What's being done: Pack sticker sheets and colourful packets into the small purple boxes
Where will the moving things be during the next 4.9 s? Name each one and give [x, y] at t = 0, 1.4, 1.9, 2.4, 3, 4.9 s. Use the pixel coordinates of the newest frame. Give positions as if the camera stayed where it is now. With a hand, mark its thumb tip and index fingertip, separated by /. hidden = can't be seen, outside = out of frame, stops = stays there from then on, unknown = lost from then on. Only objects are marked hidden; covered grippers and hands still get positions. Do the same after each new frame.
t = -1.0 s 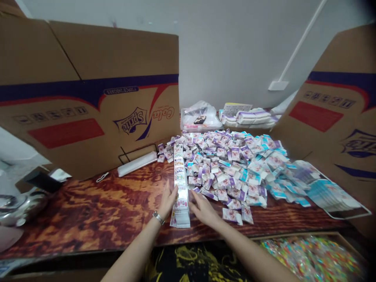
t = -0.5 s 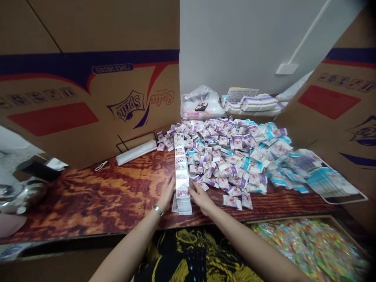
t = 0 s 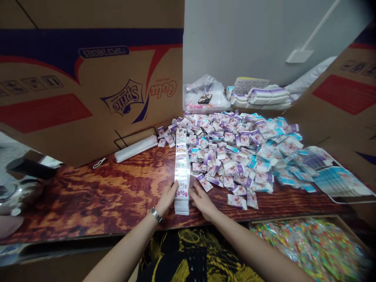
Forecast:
stack of sticker sheets: [182, 174] [188, 189] [190, 187] [188, 184] [193, 177] [193, 177]
left hand: [178, 180]/[181, 181] [189, 164]/[181, 154] [185, 167]/[180, 158] [185, 186]/[179, 172] [227, 184]/[240, 184] unknown
right hand: [187, 189]/[187, 184] [197, 172]/[196, 165] [196, 180]/[194, 167] [194, 186]/[190, 165] [238, 185]/[249, 171] [316, 277]/[309, 243]

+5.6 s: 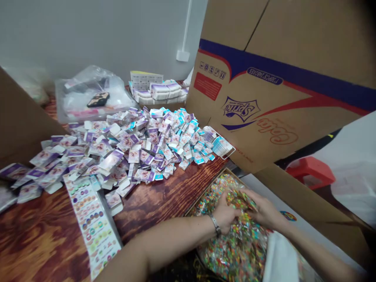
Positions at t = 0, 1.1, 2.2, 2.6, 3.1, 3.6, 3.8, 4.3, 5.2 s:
handful of colourful packets: [241, 202] [136, 199] [141, 208] [105, 244] outside stops
sticker sheet: hidden hidden hidden hidden hidden [96, 243] [78, 253] outside [88, 275]
left hand: [248, 213]/[234, 192] [147, 192]/[144, 175] [148, 215]/[153, 202] [118, 243]/[122, 225] [89, 260]/[97, 238] [58, 264]/[65, 245] [50, 272]/[78, 256] [55, 256]/[64, 237] [84, 277]/[92, 252]
right hand: [247, 209]/[235, 191] [163, 187]/[147, 168] [171, 199]/[159, 193] [145, 191]/[138, 191] [97, 187]/[81, 182] [87, 239]/[78, 223] [73, 234]/[77, 230] outside [83, 205]/[80, 198]

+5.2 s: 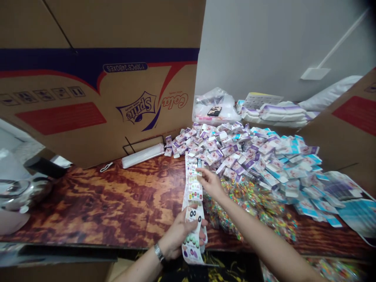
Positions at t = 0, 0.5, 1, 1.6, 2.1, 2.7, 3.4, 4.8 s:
sticker sheet: [193, 219] [184, 214] [197, 202] [197, 198] [206, 194] [236, 183] [214, 185] hidden
small purple box: hidden hidden hidden hidden hidden [214, 152] [205, 185] [205, 191]
left hand: [201, 218]/[197, 208] [180, 184]/[187, 182] [197, 200]/[203, 199] [193, 191]/[198, 191] [208, 200]/[207, 198] [225, 161]/[221, 150] [205, 175]/[210, 178] [207, 183]/[209, 184]
right hand: [198, 175]/[195, 170] [198, 251]/[187, 217] [203, 185]/[200, 183] [203, 208]/[195, 202] [209, 197]/[205, 192] [239, 184]/[234, 186] [219, 196]/[215, 188] [216, 197]/[213, 191]

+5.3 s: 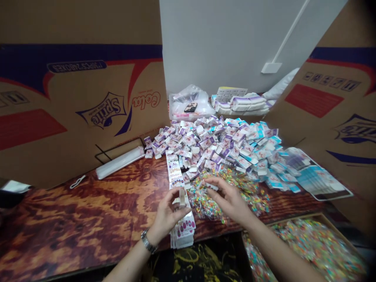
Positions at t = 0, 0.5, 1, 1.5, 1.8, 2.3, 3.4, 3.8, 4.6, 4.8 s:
small purple box: [182, 199] [181, 202] [182, 202] [186, 203] [194, 204] [189, 203] [187, 200] [188, 197] [190, 196] [191, 194]
single colourful packet: hidden hidden hidden [214, 201] [213, 195] [208, 192] [191, 196] [190, 195] hidden hidden
left hand: [190, 209]/[184, 191] [183, 210]/[186, 199] [181, 201]/[185, 198] [183, 200]/[187, 200] [190, 202]/[196, 198] [186, 198]/[194, 197] [187, 201]/[191, 197] [186, 201]/[189, 192] [189, 204]/[188, 187] [190, 203]/[189, 187]
right hand: [209, 192]/[203, 182] [211, 187]/[203, 185] [216, 204]/[210, 199] [215, 200]/[212, 201] [213, 198]/[211, 198] [203, 194]/[202, 189] [202, 200]/[193, 199] [200, 199]/[195, 198] [198, 196]/[195, 193] [199, 193]/[195, 191]

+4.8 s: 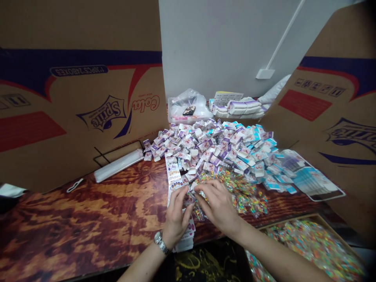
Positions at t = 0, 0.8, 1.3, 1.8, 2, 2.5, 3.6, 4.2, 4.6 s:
right hand: [198, 194]/[195, 192] [197, 196]/[193, 195] [202, 204]/[190, 199] [197, 201]/[192, 191] [197, 198]/[193, 189] [192, 197]/[188, 194] [194, 199]/[188, 197] [196, 203]/[190, 195] [195, 206]/[188, 198]

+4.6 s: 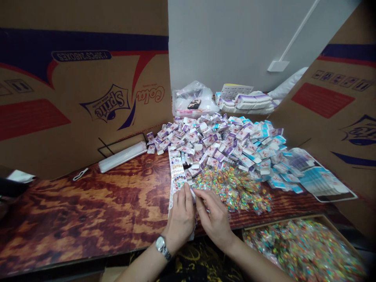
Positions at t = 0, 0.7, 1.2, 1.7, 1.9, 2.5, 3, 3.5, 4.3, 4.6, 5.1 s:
small purple box: [193, 194] [192, 196] [189, 196] [188, 196] [188, 196] [188, 200] [188, 202] [186, 200] [185, 206] [186, 213] [191, 212]
left hand: [188, 203]/[189, 185] [185, 207]/[190, 191] [186, 206]/[185, 188] [185, 206]/[186, 190] [184, 206]/[185, 188] [184, 212]/[188, 198] [185, 215]/[188, 200] [184, 212]/[186, 197] [183, 216]/[178, 197] [181, 220]/[179, 202] [184, 221]/[187, 209]
right hand: [199, 200]/[192, 193] [195, 199]/[190, 195] [194, 198]/[185, 193] [192, 197]/[187, 197] [192, 199]/[185, 194] [192, 202]/[188, 198] [193, 201]/[188, 200] [193, 205]/[184, 196] [195, 208]/[187, 198] [192, 215]/[183, 209] [194, 210]/[188, 209]

